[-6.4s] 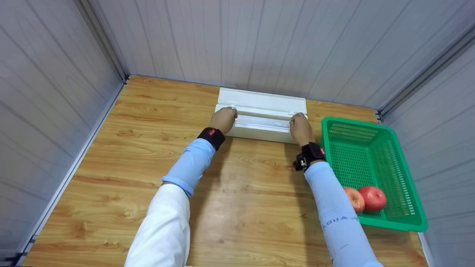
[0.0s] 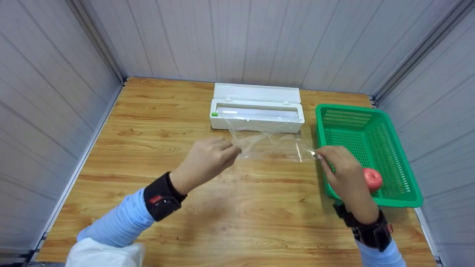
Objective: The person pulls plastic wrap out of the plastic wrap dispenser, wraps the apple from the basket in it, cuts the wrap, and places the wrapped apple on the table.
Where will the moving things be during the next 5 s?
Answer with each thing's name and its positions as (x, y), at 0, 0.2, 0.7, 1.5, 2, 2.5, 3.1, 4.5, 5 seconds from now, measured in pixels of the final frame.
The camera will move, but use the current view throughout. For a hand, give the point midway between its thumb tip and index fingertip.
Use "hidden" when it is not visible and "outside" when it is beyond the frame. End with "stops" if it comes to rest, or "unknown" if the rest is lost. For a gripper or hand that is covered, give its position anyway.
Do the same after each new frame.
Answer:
clear plastic wrap sheet: hidden (268, 149) (262, 157) (261, 161) stops
red apple: (371, 179) (371, 179) (371, 179) (371, 179) (371, 179) (371, 179) (364, 178) (357, 162) (295, 173)

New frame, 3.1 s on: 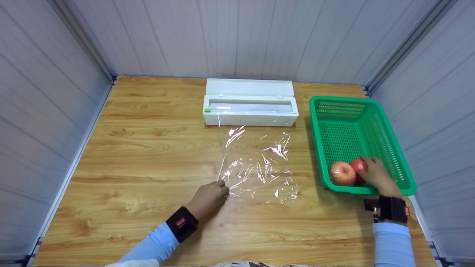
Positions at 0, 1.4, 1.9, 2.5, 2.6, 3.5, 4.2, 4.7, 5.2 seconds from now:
red apple: (359, 168) (352, 153) (291, 166) (256, 184) (255, 184) (257, 183) (257, 183) (257, 183) (257, 173)
left hand: (225, 193) (225, 193) (225, 194) (225, 195) (225, 195) (224, 196) (223, 197) (221, 194) (220, 181)
right hand: (357, 162) (351, 149) (285, 165) (251, 182) (250, 182) (269, 188) (286, 197) (286, 191) (287, 178)

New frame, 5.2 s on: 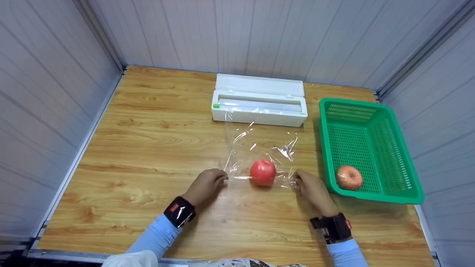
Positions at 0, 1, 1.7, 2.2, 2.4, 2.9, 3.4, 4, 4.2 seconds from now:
clear plastic wrap sheet: (261, 151) (262, 145) (263, 141) (263, 137) (263, 136) (262, 135) (262, 135) (248, 134) (248, 134)
red apple: (263, 172) (263, 160) (262, 154) (263, 149) (263, 147) (263, 144) stops
left hand: (225, 177) (229, 156) (229, 147) (231, 140) (231, 138) (231, 133) (233, 131) (219, 123) (214, 116)
right hand: (293, 179) (294, 159) (291, 149) (289, 143) (288, 141) (288, 138) (289, 138) (287, 122) (280, 115)

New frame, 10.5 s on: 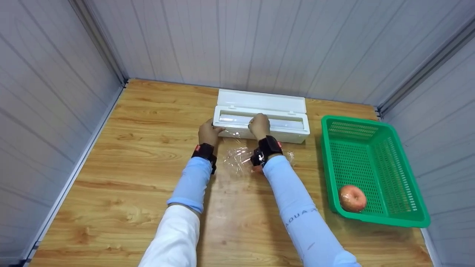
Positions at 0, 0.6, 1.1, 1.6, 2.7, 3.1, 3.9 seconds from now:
green slide cutter: hidden (259, 125) (261, 126) (264, 126) (290, 129) (293, 129) (298, 129)

